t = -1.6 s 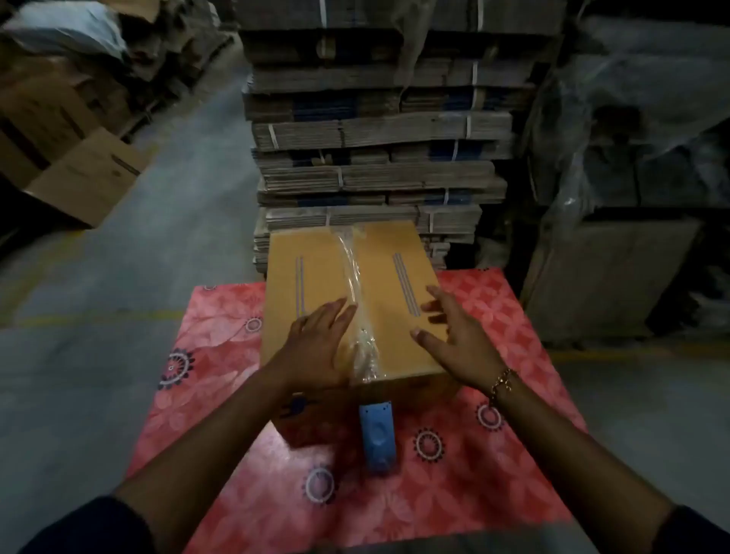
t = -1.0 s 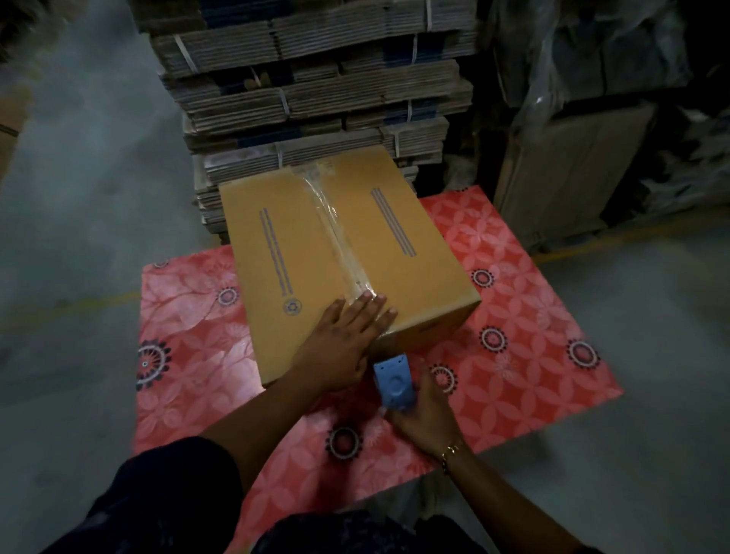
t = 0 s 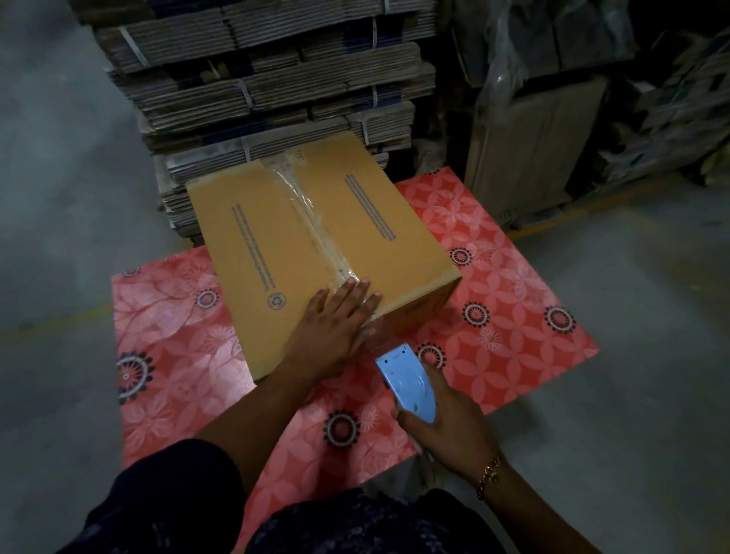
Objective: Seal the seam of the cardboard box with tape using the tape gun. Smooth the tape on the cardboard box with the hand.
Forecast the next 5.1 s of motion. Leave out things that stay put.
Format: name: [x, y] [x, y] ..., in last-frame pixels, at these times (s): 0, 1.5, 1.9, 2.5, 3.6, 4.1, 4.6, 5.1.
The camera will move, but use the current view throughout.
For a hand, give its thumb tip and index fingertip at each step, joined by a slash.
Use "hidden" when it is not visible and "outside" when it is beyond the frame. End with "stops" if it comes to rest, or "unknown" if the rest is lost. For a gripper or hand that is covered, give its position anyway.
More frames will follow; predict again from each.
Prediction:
blue tape gun with clear tape roll: [408, 384] [397, 402] stops
left hand: [370, 326]/[372, 292] [367, 329]/[372, 292] [355, 341]/[378, 316] [357, 335]/[375, 313] [367, 315]/[344, 284] [360, 331]/[342, 286] [365, 325]/[340, 287] [372, 317]/[345, 283]
right hand: [397, 411]/[412, 361] [388, 339]/[392, 349] [385, 339]/[389, 345] [380, 331]/[383, 336] [398, 307]/[390, 274] [363, 325]/[354, 274] [378, 327]/[353, 274] [372, 316]/[353, 273]

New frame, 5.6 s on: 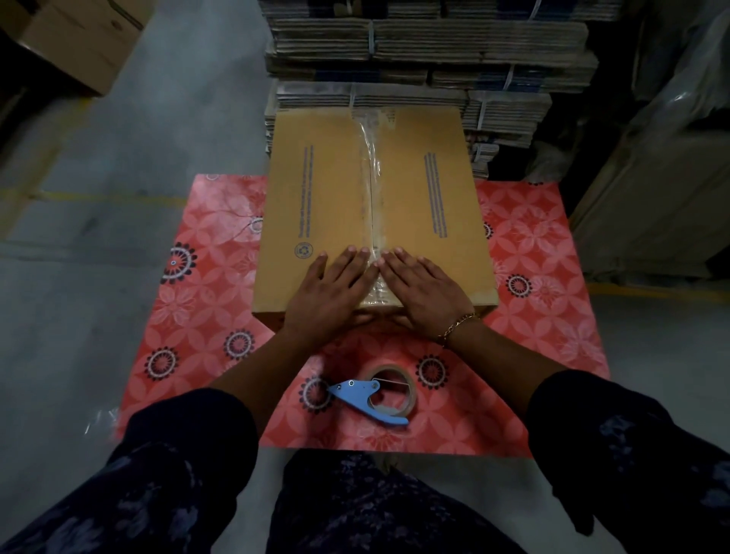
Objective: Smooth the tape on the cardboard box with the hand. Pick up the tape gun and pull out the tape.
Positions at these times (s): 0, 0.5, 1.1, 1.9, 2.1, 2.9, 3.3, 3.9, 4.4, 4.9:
brown cardboard box: [373, 215] [373, 215] [374, 223] [282, 225] [282, 229] [267, 234] stops
blue tape gun with clear tape roll: [375, 396] [375, 396] [375, 396] [375, 396] [375, 396] [374, 395] [365, 325] [388, 201] [420, 172] [409, 178]
left hand: [378, 308]/[367, 265] [373, 327]/[369, 263] [296, 274]/[268, 267] [177, 277]/[167, 268] [183, 282]/[163, 267] [300, 295]/[298, 259] [327, 266]/[340, 297] [356, 179]/[408, 192] [392, 164]/[430, 161] [395, 177]/[438, 179]
right hand: [393, 319]/[387, 260] [388, 318]/[392, 257] [464, 264]/[470, 263] [351, 267]/[379, 264] [356, 268]/[378, 270] [390, 401]/[406, 409] [409, 307]/[405, 294] [475, 281]/[462, 293] [469, 285]/[449, 314] [443, 279]/[456, 312]

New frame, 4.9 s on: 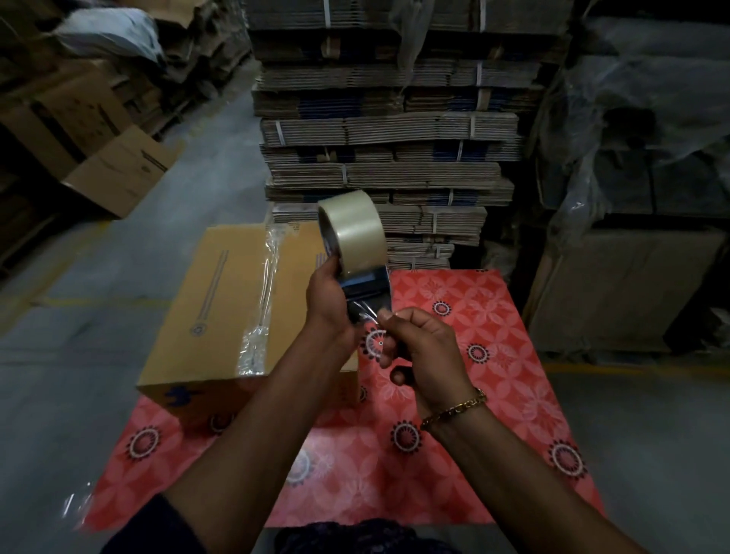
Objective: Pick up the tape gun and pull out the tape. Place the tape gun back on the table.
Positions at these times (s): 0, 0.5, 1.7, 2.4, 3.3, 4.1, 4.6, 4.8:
blue tape gun with clear tape roll: [356, 254] [343, 292] [329, 329] stops
left hand: [347, 254]/[377, 255] [334, 292]/[357, 296] [316, 396]/[320, 382] [318, 390]/[322, 384] [326, 382]/[320, 375] [326, 384]/[324, 385] [329, 383]/[305, 383] [329, 383]/[307, 381]
right hand: [377, 313]/[385, 332] [357, 368]/[363, 384] [333, 393]/[333, 398] [354, 393]/[348, 376] [350, 382]/[348, 382] [350, 382]/[351, 381] [352, 381]/[353, 381] [342, 376]/[347, 387]

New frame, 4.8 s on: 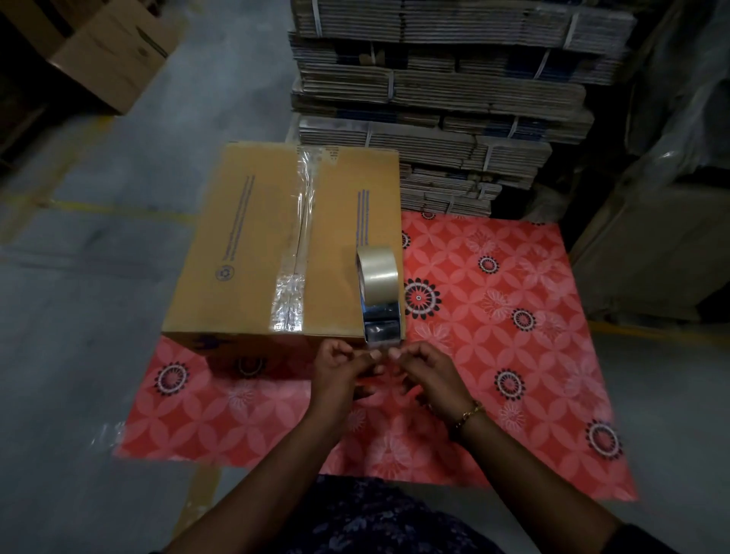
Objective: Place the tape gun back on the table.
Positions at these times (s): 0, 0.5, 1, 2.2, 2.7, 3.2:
blue tape gun with clear tape roll: [380, 294] [380, 294] [380, 294] [379, 289] [496, 321] [525, 320]
left hand: [376, 353]/[352, 349] [380, 337]/[386, 358] [380, 336]/[386, 359] [336, 305]/[339, 301] [406, 301]/[391, 278] [405, 299]/[392, 277]
right hand: [392, 350]/[395, 359] [384, 341]/[383, 364] [385, 339]/[380, 360] [364, 306]/[390, 279] [487, 328]/[499, 320] [519, 322]/[533, 326]

